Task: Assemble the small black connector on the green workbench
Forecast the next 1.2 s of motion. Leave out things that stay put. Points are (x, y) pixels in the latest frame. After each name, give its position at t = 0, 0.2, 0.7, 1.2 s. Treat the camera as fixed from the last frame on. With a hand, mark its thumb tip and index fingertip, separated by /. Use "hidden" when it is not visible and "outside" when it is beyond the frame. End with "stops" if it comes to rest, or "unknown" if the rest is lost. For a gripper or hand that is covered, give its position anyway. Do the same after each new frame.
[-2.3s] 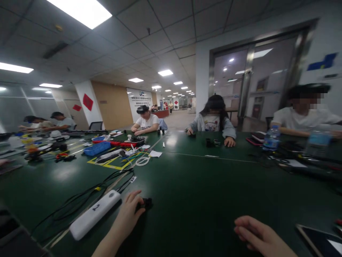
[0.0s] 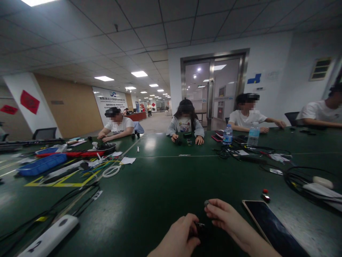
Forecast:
small black connector body: (199, 228) (199, 229) (199, 227) (193, 226)
small silver metal ring nut: (206, 203) (212, 196) (209, 196) hidden
left hand: (197, 244)/(199, 226) (197, 243)/(199, 222) (194, 235)/(199, 225) (199, 234)/(200, 220)
right hand: (207, 207)/(205, 205) (213, 196)/(212, 197) (210, 200)/(208, 198) (199, 234)/(196, 231)

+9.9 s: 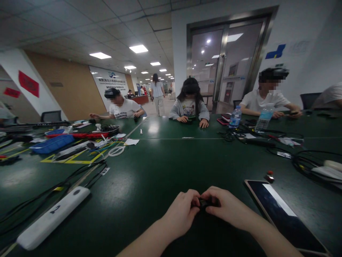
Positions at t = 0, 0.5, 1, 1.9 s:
small black connector body: (202, 203) (198, 202) (200, 201) (197, 198)
small silver metal ring nut: hidden hidden (212, 181) (202, 198)
left hand: (196, 211)/(201, 202) (196, 208)/(199, 198) (193, 210)/(198, 196) (201, 204)/(202, 195)
right hand: (209, 210)/(200, 202) (207, 207)/(201, 204) (216, 184)/(212, 181) (205, 202)/(201, 198)

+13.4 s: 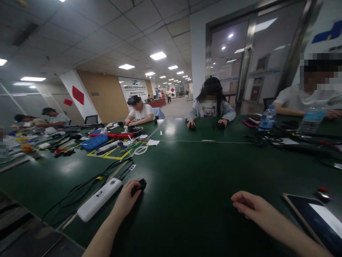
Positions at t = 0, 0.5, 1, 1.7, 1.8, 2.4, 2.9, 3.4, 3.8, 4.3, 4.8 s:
small black connector body: (141, 185) (142, 185) (145, 184) (219, 189) (218, 188) (212, 187) (212, 188) (212, 188) (208, 185) (210, 185) (211, 182)
small silver metal ring nut: hidden hidden hidden hidden hidden hidden hidden hidden (245, 171) (234, 175) (216, 181)
left hand: (140, 190)/(141, 187) (140, 189)/(140, 184) (144, 187)/(143, 180) (218, 197)/(217, 180) (217, 196)/(216, 179) (213, 195)/(214, 179) (213, 196)/(214, 179) (214, 196)/(215, 179) (207, 193)/(209, 176) (208, 189)/(211, 179) (218, 185)/(221, 179)
right hand: (237, 205)/(231, 205) (236, 206)/(231, 205) (237, 205)/(231, 203) (236, 195)/(224, 185) (233, 193)/(222, 184) (222, 191)/(217, 188) (221, 189)/(218, 191) (221, 192)/(215, 189) (247, 173)/(244, 170) (237, 175)/(234, 170) (221, 183)/(214, 179)

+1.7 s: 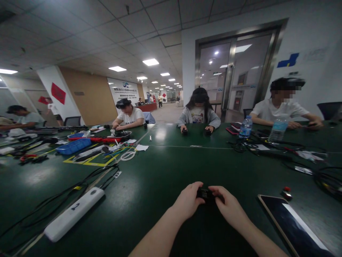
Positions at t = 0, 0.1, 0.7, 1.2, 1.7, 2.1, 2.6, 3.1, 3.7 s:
small black connector body: (204, 193) (203, 192) (197, 192) (197, 193) (197, 193) (194, 190) (196, 190) (196, 187) (193, 185)
small silver metal ring nut: hidden hidden hidden hidden hidden (227, 175) (217, 179) (201, 186) hidden
left hand: (202, 202)/(202, 185) (202, 201)/(201, 184) (198, 199)/(199, 184) (198, 201)/(200, 184) (199, 201)/(200, 184) (193, 198)/(195, 181) (194, 194)/(197, 184) (203, 189)/(205, 184) (194, 187)/(196, 183)
right hand: (219, 199)/(208, 189) (216, 197)/(207, 188) (206, 196)/(202, 193) (206, 193)/(203, 195) (205, 197)/(200, 194) (228, 177)/(226, 175) (219, 179)/(217, 175) (205, 188)/(199, 183) (215, 184)/(210, 180)

